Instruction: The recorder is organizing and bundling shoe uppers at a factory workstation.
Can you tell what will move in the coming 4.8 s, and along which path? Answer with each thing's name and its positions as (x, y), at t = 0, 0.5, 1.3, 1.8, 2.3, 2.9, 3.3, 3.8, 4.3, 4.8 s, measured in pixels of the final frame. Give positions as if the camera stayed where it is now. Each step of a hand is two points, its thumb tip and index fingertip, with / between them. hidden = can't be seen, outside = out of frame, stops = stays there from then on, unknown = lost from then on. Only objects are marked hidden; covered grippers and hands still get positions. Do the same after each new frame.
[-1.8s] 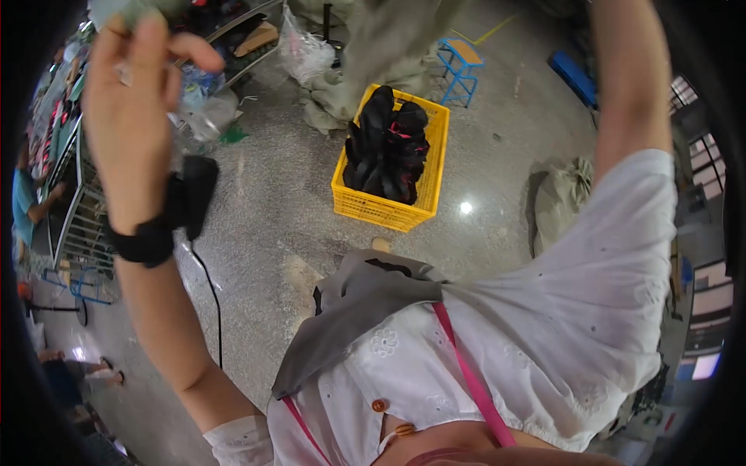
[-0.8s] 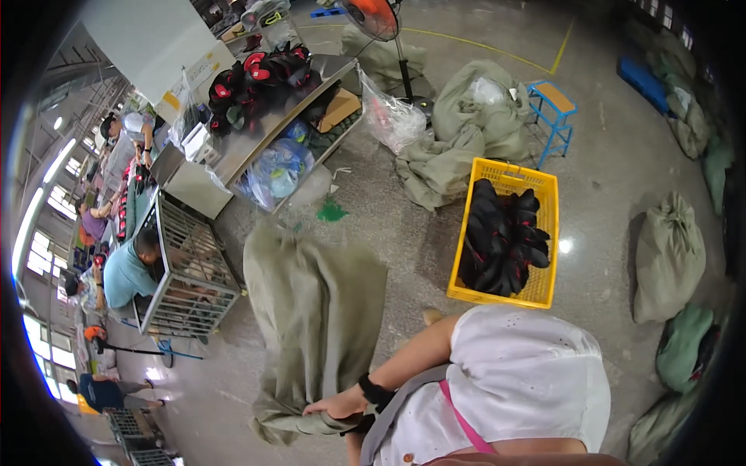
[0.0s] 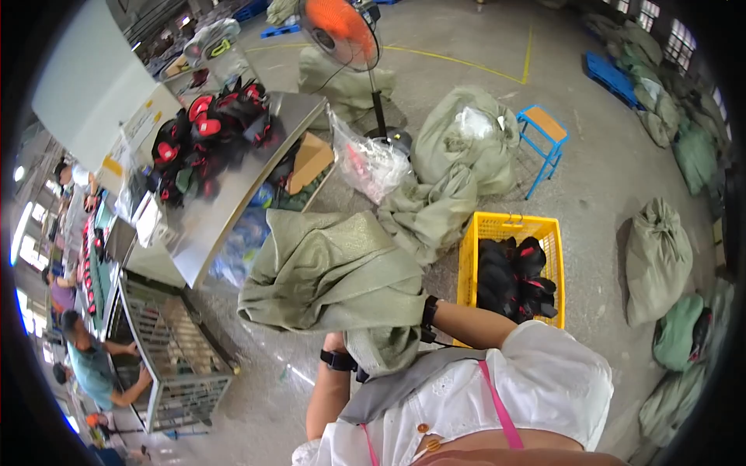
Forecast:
green woven sack: (338, 285) (396, 233) (425, 206) stops
left hand: (347, 299)/(340, 286) (379, 234)/(382, 221) (298, 305)/(298, 308) (286, 245)/(284, 244) (240, 349)/(239, 353) (108, 330)/(83, 326) (92, 308)/(72, 314) (97, 331)/(78, 341) (152, 343)/(141, 339) (295, 379)/(297, 374)
right hand: (376, 292)/(375, 271) (397, 223)/(399, 211) (424, 99)/(418, 92) (299, 242)/(280, 244) (288, 293)/(289, 293) (204, 274)/(205, 274) (202, 263)/(204, 264) (203, 265)/(205, 265) (255, 307)/(257, 309) (426, 319)/(428, 321)

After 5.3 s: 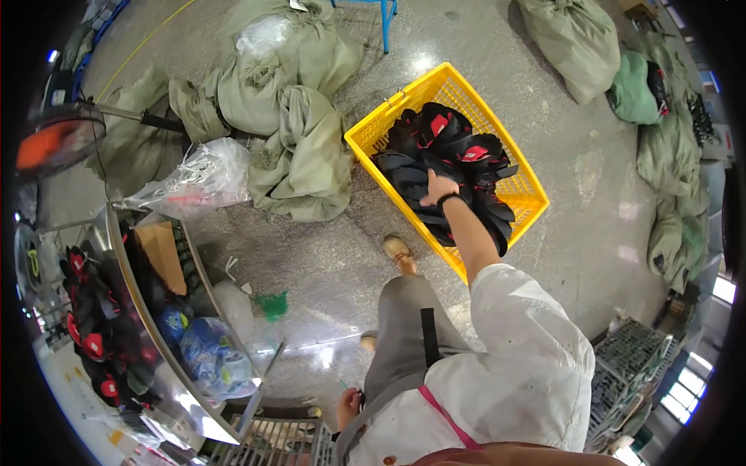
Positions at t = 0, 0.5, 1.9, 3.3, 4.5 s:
stack of black and red shoe uppers: (443, 169) (499, 226) (189, 446) (203, 440) (180, 436)
stack of black and red shoe uppers: hidden hidden (118, 410) (154, 408) (136, 386)
white tying string: hidden hidden (99, 408) hidden (179, 419)
left hand: (355, 394)/(355, 390) (322, 373)/(321, 368) (243, 441)/(238, 442) (251, 423)/(239, 433) (213, 445)/(197, 448)
right hand: (429, 197)/(436, 173) (529, 174)/(529, 143) (94, 410)/(92, 407) (208, 393)/(177, 388) (133, 380)/(143, 385)

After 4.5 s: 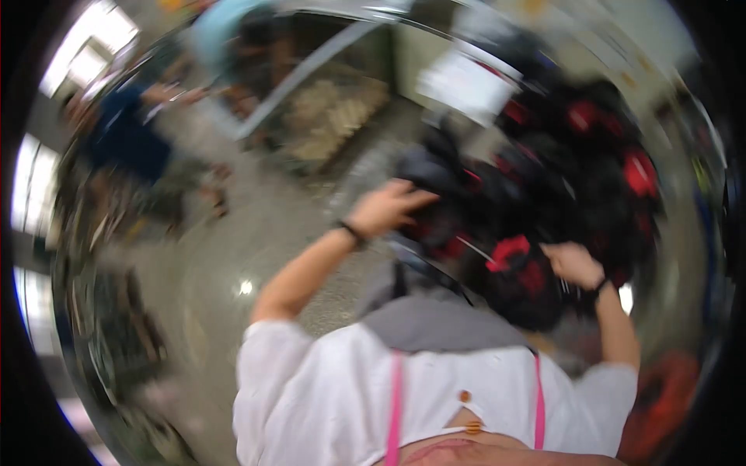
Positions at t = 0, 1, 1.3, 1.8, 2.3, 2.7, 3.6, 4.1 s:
stack of black and red shoe uppers: (466, 227) (490, 249) (515, 234) (490, 214) (495, 227) (501, 197) (502, 201) (509, 192)
stack of black and red shoe uppers: (548, 221) (560, 261) (579, 265) (566, 252) (565, 262) (573, 234) (563, 238) (531, 257)
white tying string: (474, 248) (561, 239) (586, 236) (562, 202) (559, 182) (556, 164) (562, 160) (522, 196)
left hand: (409, 224)/(430, 198) (544, 220)/(576, 215) (533, 188)/(566, 170) (524, 183)/(515, 155) (553, 212)/(551, 207) (545, 157)/(536, 155) (551, 169)/(546, 170) (513, 185)/(509, 178)
right hand: (553, 257)/(538, 246) (580, 253)/(584, 253) (596, 280)/(603, 280) (581, 259)/(583, 255) (590, 214)/(587, 191) (604, 240)/(604, 236) (565, 201)/(568, 184) (536, 254)/(511, 222)

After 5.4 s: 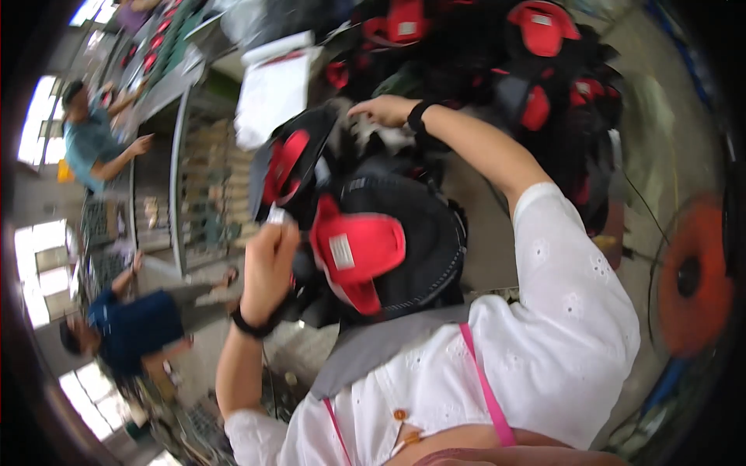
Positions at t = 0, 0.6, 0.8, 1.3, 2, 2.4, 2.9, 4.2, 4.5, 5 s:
stack of black and red shoe uppers: (326, 233) (322, 271) (335, 258) (328, 248) (338, 226) (332, 222) (332, 227) (325, 248) (319, 244) (298, 250)
stack of black and red shoe uppers: (390, 245) (406, 210) (427, 201) (444, 214) stops
small black thread snips: hidden hidden (564, 62) (533, 145) (459, 152) (438, 131) (435, 114) hidden hidden hidden
white tying string: (277, 216) (314, 159) (336, 140) (380, 105) (408, 116) (401, 94) (412, 92) (327, 135) (308, 157) (205, 237)
left hand: (298, 231)/(296, 242) (338, 174)/(326, 177) (383, 110)/(387, 119) (391, 130)/(390, 123) (414, 123)/(415, 132) (417, 116)/(411, 118) (417, 110)/(413, 109) (329, 168)/(330, 161) (306, 163)/(307, 161) (195, 241)/(211, 236)
right hand: (377, 127)/(362, 123) (416, 98)/(409, 90) (560, 60)/(555, 36) (523, 171)/(504, 148) (467, 165)/(470, 160) (453, 143)/(455, 130) (436, 128)/(444, 135) (400, 268)/(394, 256) (393, 268)/(391, 244) (388, 254)/(391, 245)

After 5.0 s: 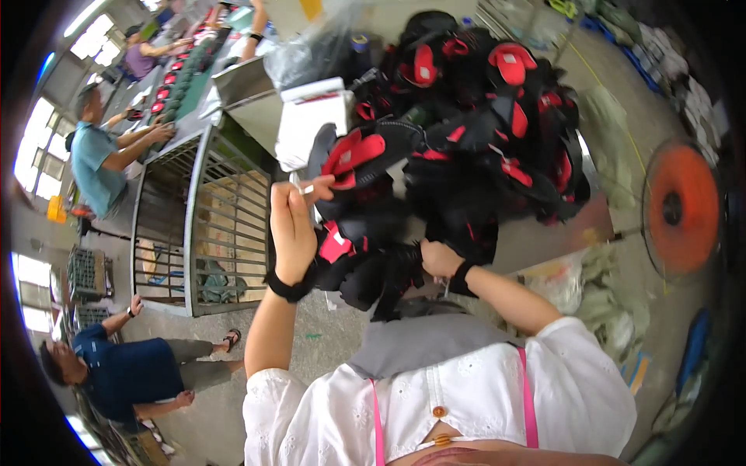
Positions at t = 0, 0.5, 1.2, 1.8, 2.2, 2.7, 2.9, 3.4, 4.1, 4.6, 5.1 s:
stack of black and red shoe uppers: (361, 239) (330, 265) (340, 300) (286, 374) (284, 370) (260, 454) outside (186, 460) (205, 446) (227, 413) (164, 282)
small black thread snips: hidden hidden hidden hidden (326, 299) (249, 407) (230, 432) outside (225, 444) (193, 372) (173, 213)
white tying string: (303, 189) (220, 301) (298, 385) (279, 419) (272, 430) outside outside (183, 450) (213, 431) (246, 402) (174, 229)
left hand: (294, 189)/(306, 192) (222, 316)/(235, 307) (296, 390)/(301, 386) (233, 433)/(242, 423) (261, 444)/(267, 443) outside outside outside (217, 464)/(222, 465) (224, 420)/(237, 426) (175, 293)/(181, 297)
right hand: (426, 257)/(427, 251) (427, 249)/(419, 237) (412, 173)/(413, 169) (322, 247)/(328, 244) (281, 302)/(279, 298) (252, 410)/(253, 405) (226, 443)/(228, 442) outside (222, 445)/(233, 446) (267, 460)/(279, 460) (169, 219)/(186, 228)

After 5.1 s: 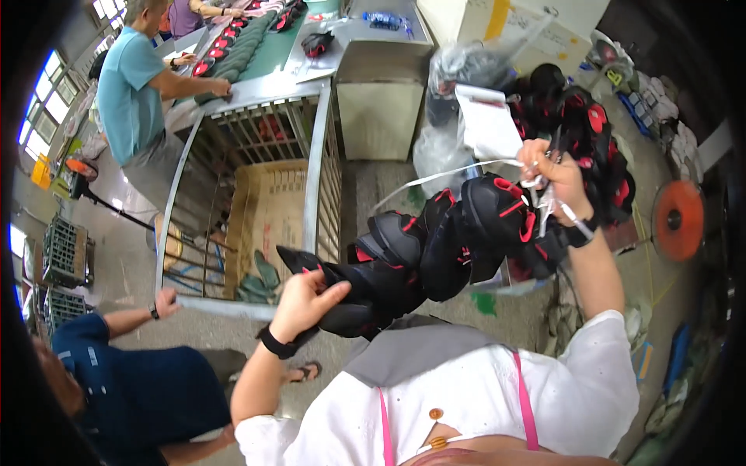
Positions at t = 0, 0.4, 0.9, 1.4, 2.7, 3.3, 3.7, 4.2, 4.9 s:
stack of black and red shoe uppers: (420, 250) (393, 69) outside outside (381, 22) hidden hidden hidden hidden
stack of black and red shoe uppers: (613, 239) (613, 239) (613, 239) (613, 239) (613, 239) (613, 239) (575, 207) (569, 219) (571, 186)
small black thread snips: (554, 149) (486, 6) outside hidden (616, 112) hidden hidden hidden hidden
white tying string: (449, 172) (399, 15) outside (354, 3) (522, 94) hidden hidden hidden hidden
left hand: (345, 283)/(331, 291) (296, 100)/(303, 120) (302, 21)/(291, 25) (333, 21)/(332, 31) (355, 24)/(352, 20) (546, 129)/(549, 130) (566, 182)/(564, 164) (586, 195)/(605, 187) (600, 142)/(601, 140)
right hand: (541, 153)/(540, 170) (476, 1)/(476, 11) outside (399, 2)/(400, 6) (636, 103)/(627, 95) (603, 338)/(604, 339) (535, 292)/(527, 298) (539, 275)/(524, 280) (541, 275)/(532, 273)

